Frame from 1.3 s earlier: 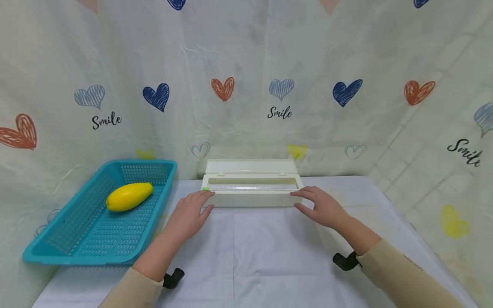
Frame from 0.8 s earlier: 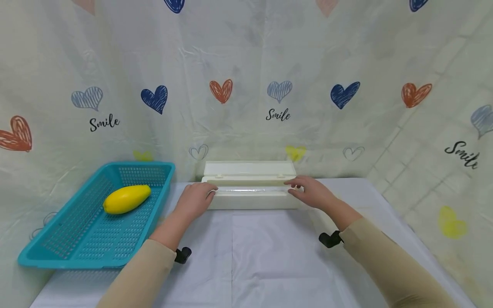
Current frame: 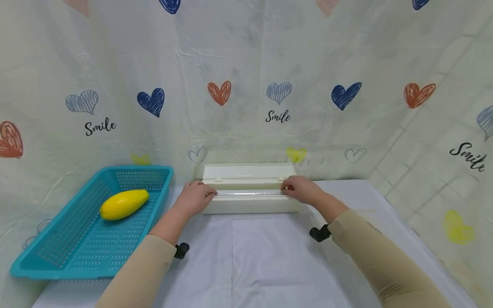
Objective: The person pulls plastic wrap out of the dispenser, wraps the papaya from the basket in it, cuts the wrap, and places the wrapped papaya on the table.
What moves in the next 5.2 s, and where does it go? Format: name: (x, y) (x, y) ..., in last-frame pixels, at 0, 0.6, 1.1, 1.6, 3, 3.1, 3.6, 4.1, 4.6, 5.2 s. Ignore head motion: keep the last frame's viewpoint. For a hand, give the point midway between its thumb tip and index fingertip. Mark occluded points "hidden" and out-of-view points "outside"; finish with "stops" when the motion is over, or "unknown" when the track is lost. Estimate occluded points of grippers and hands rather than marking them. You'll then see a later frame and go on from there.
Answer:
clear plastic wrap sheet: (250, 193) (250, 193) (252, 193) (252, 192) (251, 191) (251, 192) (251, 189) (251, 186) (251, 184) (250, 181)
left hand: (221, 195) (223, 195) (228, 195) (226, 195) (219, 188) (219, 187) (219, 183) (219, 179) (218, 175) (217, 169)
right hand: (289, 193) (290, 185) (292, 180) (292, 180) (294, 183) (294, 183) (294, 179) (295, 175) (296, 172) (298, 166)

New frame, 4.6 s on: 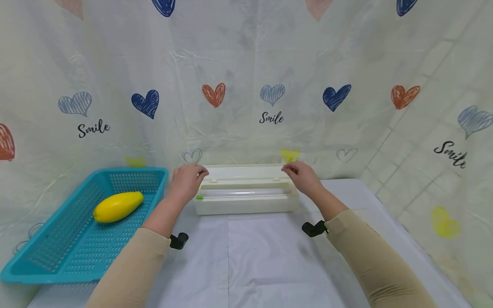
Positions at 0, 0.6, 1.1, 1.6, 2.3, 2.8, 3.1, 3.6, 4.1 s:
clear plastic wrap sheet: (246, 184) (245, 181) (245, 177) (245, 174) (247, 167) (246, 164) stops
left hand: (213, 175) (212, 169) (212, 162) (211, 155) (211, 145) (210, 138) (209, 133) (208, 129) (208, 136)
right hand: (290, 171) (292, 166) (293, 159) (295, 152) (298, 142) (300, 135) (301, 131) (303, 125) (309, 130)

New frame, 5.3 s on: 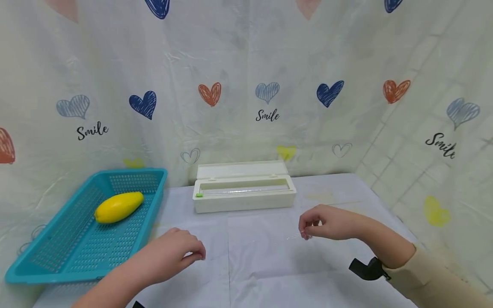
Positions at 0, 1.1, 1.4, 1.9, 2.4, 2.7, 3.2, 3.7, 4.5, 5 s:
yellow papaya: (119, 207) (119, 207) (119, 207) (119, 207) (119, 207) (119, 207) (119, 207) (120, 205) (122, 204) (128, 189)
clear plastic wrap sheet: (250, 224) (251, 245) stops
left hand: (208, 262) (218, 282) (216, 270) (188, 220) (149, 181) (138, 186) (125, 199) unknown
right hand: (312, 235) (299, 265) (298, 253) (299, 216) (300, 192) stops

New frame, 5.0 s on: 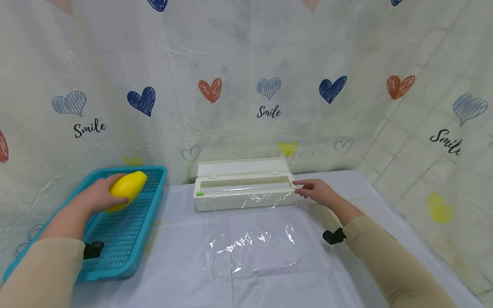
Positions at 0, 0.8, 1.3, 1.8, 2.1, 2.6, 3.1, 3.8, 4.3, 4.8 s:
yellow papaya: (127, 189) (182, 182) (231, 204) (252, 214) (255, 221) (252, 222) (251, 223) (247, 218) stops
left hand: (133, 187) (186, 182) (235, 206) (255, 216) (257, 222) (256, 222) (255, 222) (235, 244) (216, 275) (217, 274)
right hand: (301, 188) (301, 188) (301, 188) (300, 188) (300, 188) (300, 188) (305, 187) (300, 210) (303, 252) (306, 257)

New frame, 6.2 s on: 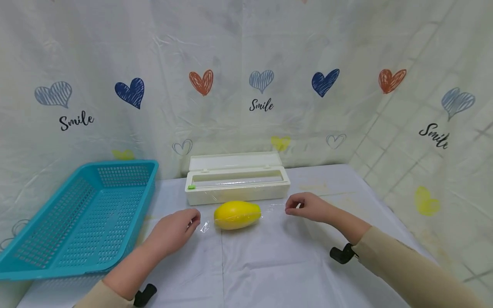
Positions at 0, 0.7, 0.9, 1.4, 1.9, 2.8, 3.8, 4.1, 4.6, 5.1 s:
yellow papaya: (237, 215) (237, 215) (237, 215) (237, 215) (237, 215) (238, 208) (239, 209) (239, 208) (239, 205) (239, 200)
clear plastic wrap sheet: (243, 216) (242, 210) (242, 209) (242, 210) (242, 210) (239, 208) (239, 210) (239, 208) (239, 206) (238, 201)
left hand: (205, 226) (208, 214) (208, 215) (209, 216) (212, 206) (235, 214) (237, 217) (237, 213) (239, 208) (239, 203)
right hand: (293, 213) (290, 201) (289, 202) (287, 205) (290, 201) (256, 214) (252, 210) (252, 207) stops

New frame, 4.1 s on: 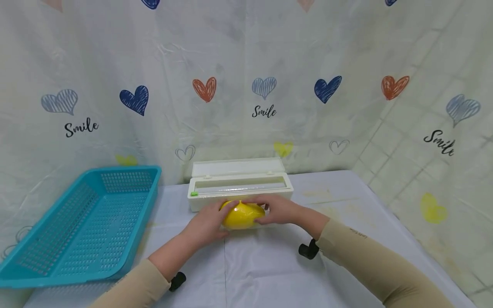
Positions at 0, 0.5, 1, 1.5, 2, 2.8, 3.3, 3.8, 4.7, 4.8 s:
yellow papaya: (242, 215) (242, 212) (241, 207) (238, 203) (237, 200) (237, 194) (235, 191) (234, 191) (237, 179) (237, 176)
clear plastic wrap sheet: (242, 215) (242, 212) (241, 207) (238, 203) (237, 200) (237, 194) (235, 191) (234, 191) (237, 179) (237, 176)
left hand: (240, 219) (241, 214) (241, 209) (239, 203) (237, 200) (237, 196) (239, 192) (235, 189) (233, 180) (233, 177)
right hand: (254, 213) (255, 208) (253, 210) (249, 206) (248, 201) (252, 194) (247, 196) (246, 194) (252, 181) (252, 178)

